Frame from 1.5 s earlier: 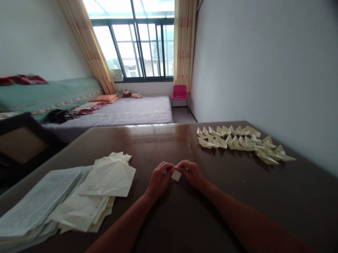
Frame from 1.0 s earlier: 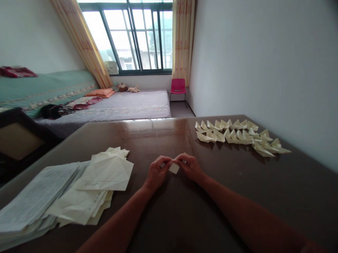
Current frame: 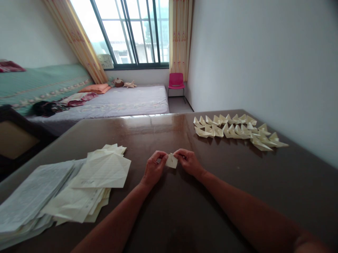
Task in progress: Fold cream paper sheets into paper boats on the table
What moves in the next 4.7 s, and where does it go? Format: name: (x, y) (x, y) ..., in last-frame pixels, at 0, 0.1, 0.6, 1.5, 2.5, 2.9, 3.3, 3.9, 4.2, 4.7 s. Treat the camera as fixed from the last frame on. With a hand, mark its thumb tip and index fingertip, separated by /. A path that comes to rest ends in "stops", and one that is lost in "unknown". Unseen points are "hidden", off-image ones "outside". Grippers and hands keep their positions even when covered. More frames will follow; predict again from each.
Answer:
cream paper boat: (172, 161) (172, 158) (173, 150) (174, 152) (172, 155) (172, 155) (173, 156) (255, 144) (251, 142) (251, 142)
left hand: (167, 156)/(167, 157) (166, 155)/(165, 156) (162, 152)/(161, 153) (169, 157)/(165, 160) (171, 160)/(170, 161) (163, 159)/(163, 154) (164, 158)/(164, 154) (165, 157)/(165, 156) (166, 161)/(169, 160) (135, 168)/(137, 152)
right hand: (176, 155)/(174, 158) (177, 153)/(175, 156) (183, 146)/(183, 147) (179, 150)/(181, 150) (177, 153)/(176, 156) (181, 152)/(181, 151) (183, 155)/(181, 154) (261, 147)/(263, 150) (259, 144)/(265, 146) (192, 163)/(189, 162)

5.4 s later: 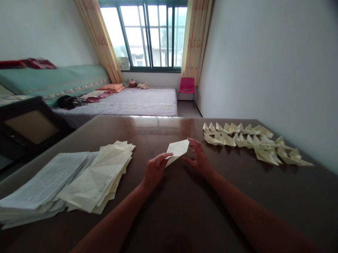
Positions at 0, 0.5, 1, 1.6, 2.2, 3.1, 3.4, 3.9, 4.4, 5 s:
cream paper sheet: (177, 150) (174, 156) (175, 154) (173, 153) (174, 153) (174, 150) (175, 150) (174, 150) (174, 151) (171, 153)
left hand: (167, 159)/(173, 155) (182, 178)/(184, 173) (167, 162)/(169, 163) (166, 159)/(170, 155) (167, 160)/(169, 157) (172, 169)/(176, 159) (171, 167)/(176, 159) (168, 162)/(171, 158) (166, 164)/(171, 160) (169, 164)/(174, 161)
right hand: (186, 157)/(188, 140) (185, 166)/(175, 166) (186, 160)/(185, 163) (186, 153)/(185, 151) (185, 152)/(185, 152) (176, 162)/(172, 154) (174, 177)/(178, 155) (173, 166)/(175, 154) (178, 161)/(174, 159) (180, 165)/(176, 162)

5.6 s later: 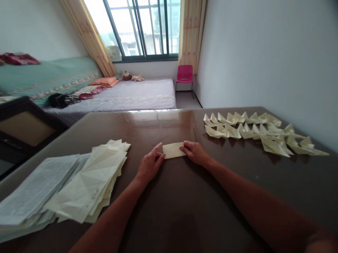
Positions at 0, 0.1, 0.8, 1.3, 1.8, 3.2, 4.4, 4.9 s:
left hand: (164, 155)/(162, 144) (164, 155)/(162, 143) (168, 160)/(169, 153) (174, 166)/(176, 153) (171, 166)/(176, 155) (170, 163)/(173, 159) (169, 165)/(174, 164) (169, 166)/(174, 164)
right hand: (181, 148)/(184, 151) (181, 148)/(184, 150) (181, 147)/(184, 148) (181, 146)/(184, 148) (169, 178)/(170, 154) (182, 151)/(177, 141) (179, 151)/(184, 153) (178, 152)/(183, 152)

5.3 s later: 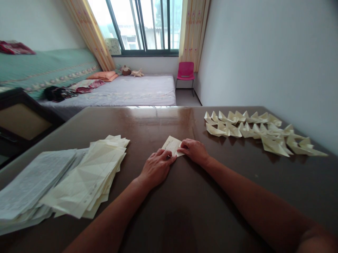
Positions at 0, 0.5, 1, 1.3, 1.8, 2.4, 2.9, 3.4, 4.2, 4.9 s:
left hand: (171, 164)/(179, 157) (171, 164)/(179, 157) (170, 161)/(174, 154) (169, 160)/(171, 149) (173, 166)/(177, 163) (169, 156)/(165, 159) (169, 155)/(169, 153) (169, 156)/(169, 150) (175, 166)/(177, 157) (175, 167)/(176, 154)
right hand: (178, 149)/(183, 149) (182, 159)/(180, 157) (186, 155)/(184, 155) (184, 150)/(181, 150) (181, 156)/(177, 158) (176, 156)/(179, 158) (176, 156)/(180, 157) (175, 156)/(178, 155) (175, 155)/(178, 155) (179, 152)/(179, 154)

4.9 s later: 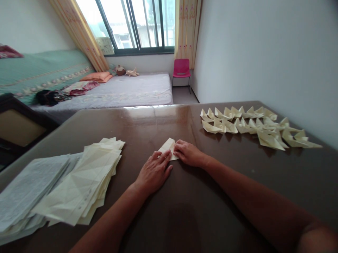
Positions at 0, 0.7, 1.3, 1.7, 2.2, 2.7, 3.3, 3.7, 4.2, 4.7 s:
cream paper sheet: (168, 149) (170, 149) (169, 147) (178, 163) (174, 162) (169, 151) stops
left hand: (172, 168)/(173, 154) (172, 167)/(172, 154) (166, 161)/(169, 155) (166, 159)/(169, 151) (162, 155)/(165, 155) (165, 160)/(163, 157) (166, 161)/(166, 151) (168, 162)/(169, 154) (161, 155)/(164, 154) (159, 152)/(161, 147)
right hand: (175, 152)/(175, 153) (183, 165)/(181, 166) (174, 149)/(171, 136) (174, 150)/(170, 152) (174, 147)/(177, 149) (176, 152)/(172, 152) (179, 157)/(174, 153) (176, 156)/(171, 155) (179, 149)/(179, 152) (180, 146)/(179, 148)

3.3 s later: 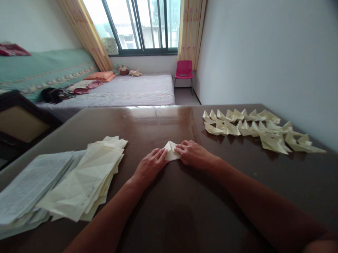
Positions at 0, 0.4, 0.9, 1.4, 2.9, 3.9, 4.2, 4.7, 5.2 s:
cream paper sheet: (172, 151) (171, 151) (172, 153) (172, 153) (173, 152) (173, 152) (172, 150) (166, 168) (165, 150)
left hand: (168, 161)/(168, 151) (170, 162)/(171, 154) (163, 154)/(166, 154) (161, 152)/(163, 147) (167, 160)/(164, 159) (167, 159)/(165, 162) (167, 158)/(169, 155) (165, 155)/(166, 155) (160, 149)/(158, 148)
right hand: (181, 157)/(176, 153) (178, 156)/(173, 155) (182, 149)/(181, 152) (182, 147)/(181, 148) (188, 154)/(187, 156) (181, 147)/(181, 145) (178, 146)/(180, 139) (171, 157)/(172, 145) (173, 153)/(174, 152)

